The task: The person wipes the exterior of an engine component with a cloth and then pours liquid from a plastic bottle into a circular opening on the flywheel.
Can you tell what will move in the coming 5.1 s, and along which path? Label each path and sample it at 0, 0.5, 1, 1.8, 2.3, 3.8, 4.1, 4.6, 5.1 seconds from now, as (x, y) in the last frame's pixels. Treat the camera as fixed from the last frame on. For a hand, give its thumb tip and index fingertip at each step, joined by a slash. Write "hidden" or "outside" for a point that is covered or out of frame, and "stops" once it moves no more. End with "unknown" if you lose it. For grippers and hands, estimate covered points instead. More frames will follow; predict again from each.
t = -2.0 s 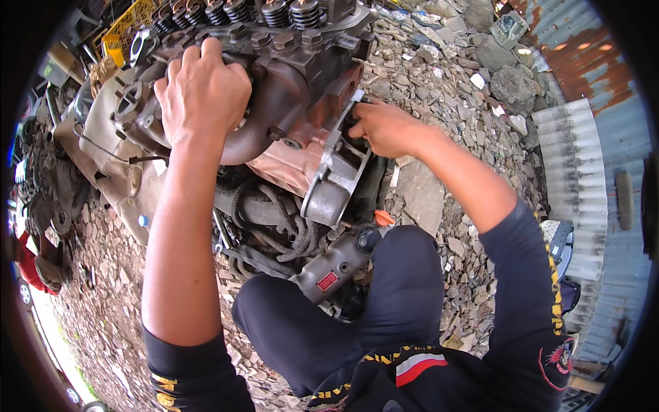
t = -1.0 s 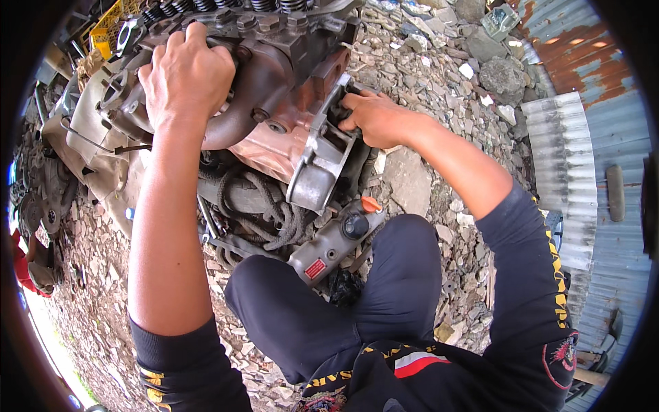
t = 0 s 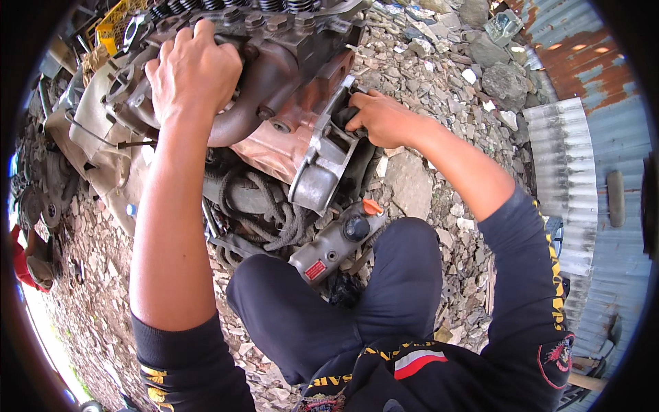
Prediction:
dark grey cloth rag: (356, 152) (363, 143) (359, 111) (360, 125) (366, 127) (369, 129) (366, 118) (354, 140) (358, 154)
left hand: (214, 44)/(202, 35) (215, 41)/(199, 36) (197, 56)/(189, 43) (204, 52)/(193, 38) (213, 45)/(200, 39) (217, 39)/(206, 32) unknown
right hand: (376, 128)/(349, 128) (377, 116)/(357, 115) (370, 132)/(359, 132) (371, 142)/(352, 144) (383, 116)/(365, 115) (402, 116)/(369, 108) (392, 109)/(359, 101) (373, 128)/(357, 127) (382, 130)/(353, 127)

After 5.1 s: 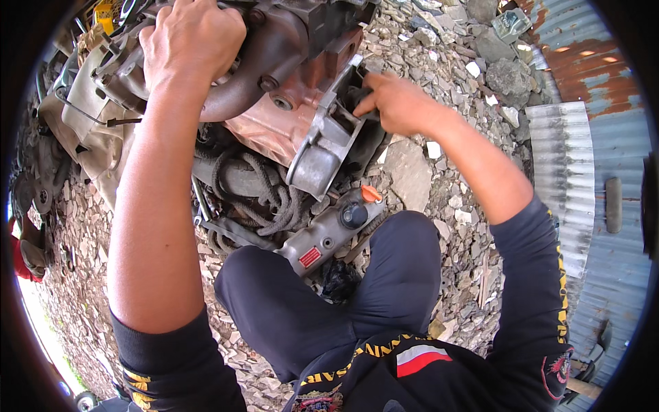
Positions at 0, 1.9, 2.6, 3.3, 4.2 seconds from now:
dark grey cloth rag: (364, 136) (402, 182) stops
small thin scraping stick: hidden hidden (426, 100) (393, 78) (395, 87)
left hand: (217, 8)/outside (178, 4)/outside (211, 13)/(198, 6) (217, 11)/(203, 3) unknown
right hand: (389, 113)/(358, 108) (380, 169)/(379, 170) (420, 111)/(418, 108) (396, 80)/(393, 77) (396, 92)/(393, 85)

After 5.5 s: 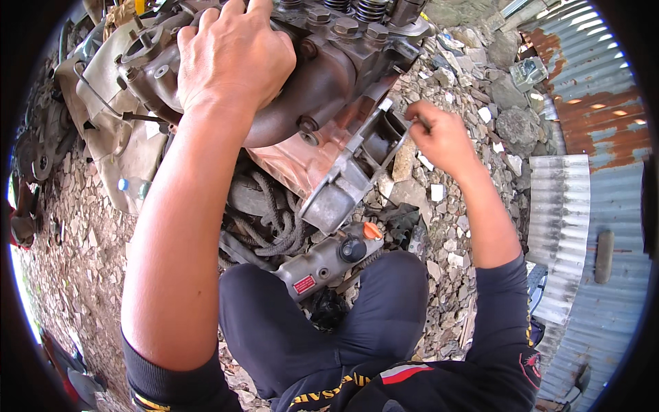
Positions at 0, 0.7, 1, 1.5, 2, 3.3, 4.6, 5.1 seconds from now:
small thin scraping stick: (422, 122) (390, 126) (462, 139) (404, 130) (393, 128) (403, 128) hidden (394, 122)
right hand: (412, 128)/(408, 122) (399, 130)/(396, 128) (456, 143)/(455, 136) (402, 133)/(403, 124) (394, 131)/(399, 126) (402, 129)/(402, 125) (401, 137)/(395, 135) (406, 132)/(404, 128)

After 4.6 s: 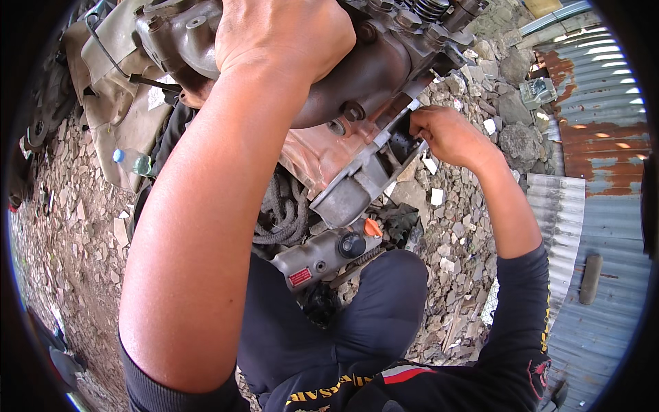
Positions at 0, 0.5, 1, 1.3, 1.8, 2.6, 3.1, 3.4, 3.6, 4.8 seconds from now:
dark grey cloth rag: (397, 220) (397, 220) (397, 220) (397, 220) (397, 220) (397, 220) (397, 220) (405, 225) (398, 217) (409, 163)
small thin scraping stick: hidden (416, 122) (414, 125) (413, 127) (407, 123) (432, 203) hidden hidden hidden hidden
left hand: outside outside outside outside (305, 1)/outside outside outside outside outside (317, 6)/outside
right hand: (421, 138)/(415, 135) (427, 134)/(425, 129) (417, 134)/(419, 130) (420, 135)/(422, 132) (410, 135)/(407, 132) (426, 203)/(424, 203) (404, 240)/(420, 226) (411, 246)/(410, 244) (407, 223)/(406, 215) (418, 148)/(400, 125)

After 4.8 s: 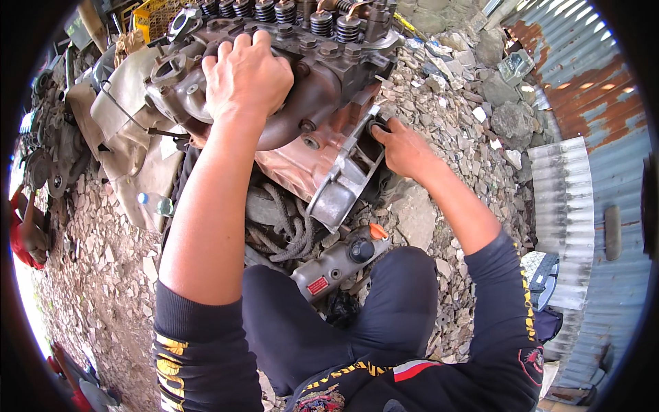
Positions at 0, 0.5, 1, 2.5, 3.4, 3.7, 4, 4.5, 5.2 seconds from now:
dark grey cloth rag: (381, 160) (377, 161) (380, 160) (388, 169) (376, 166) (377, 179) (384, 170) (378, 177) (375, 182)
right hand: (390, 147)/(371, 131) (393, 147)/(378, 138) (395, 146)/(378, 138) (407, 146)/(383, 135) (385, 142)/(371, 132) (373, 152)/(371, 153) (391, 144)/(386, 141) (375, 153)/(371, 150) (390, 148)/(386, 150)

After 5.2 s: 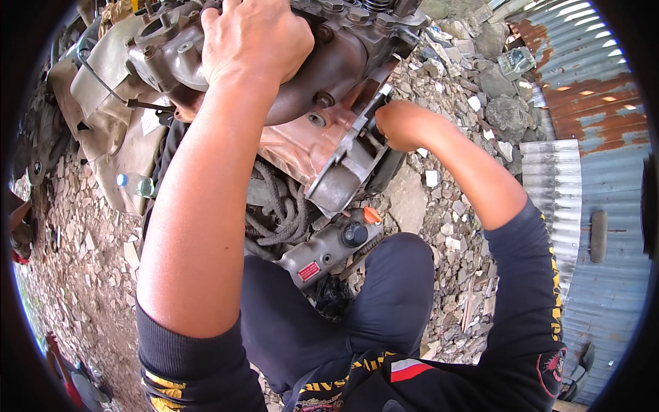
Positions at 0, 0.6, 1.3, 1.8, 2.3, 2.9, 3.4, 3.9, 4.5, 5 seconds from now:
dark grey cloth rag: (385, 167) (385, 165) (391, 165) (396, 154) (380, 168) (390, 157) (395, 153) (401, 161) (390, 153) (388, 155)
left hand: (279, 10)/(266, 1) (284, 15)/(267, 2) (275, 17)/(258, 8) (270, 18)/(253, 8) (266, 18)/(247, 8) (275, 17)/(257, 6) (275, 19)/(258, 7) (268, 19)/(251, 8) stops
right hand: (398, 131)/(393, 133) (387, 135)/(381, 138) (401, 132)/(385, 135) (421, 123)/(408, 121) (380, 127)/(378, 124) (412, 131)/(384, 116) (423, 134)/(401, 119) (393, 101)/(393, 95) (405, 130)/(374, 109) (400, 121)/(390, 114)

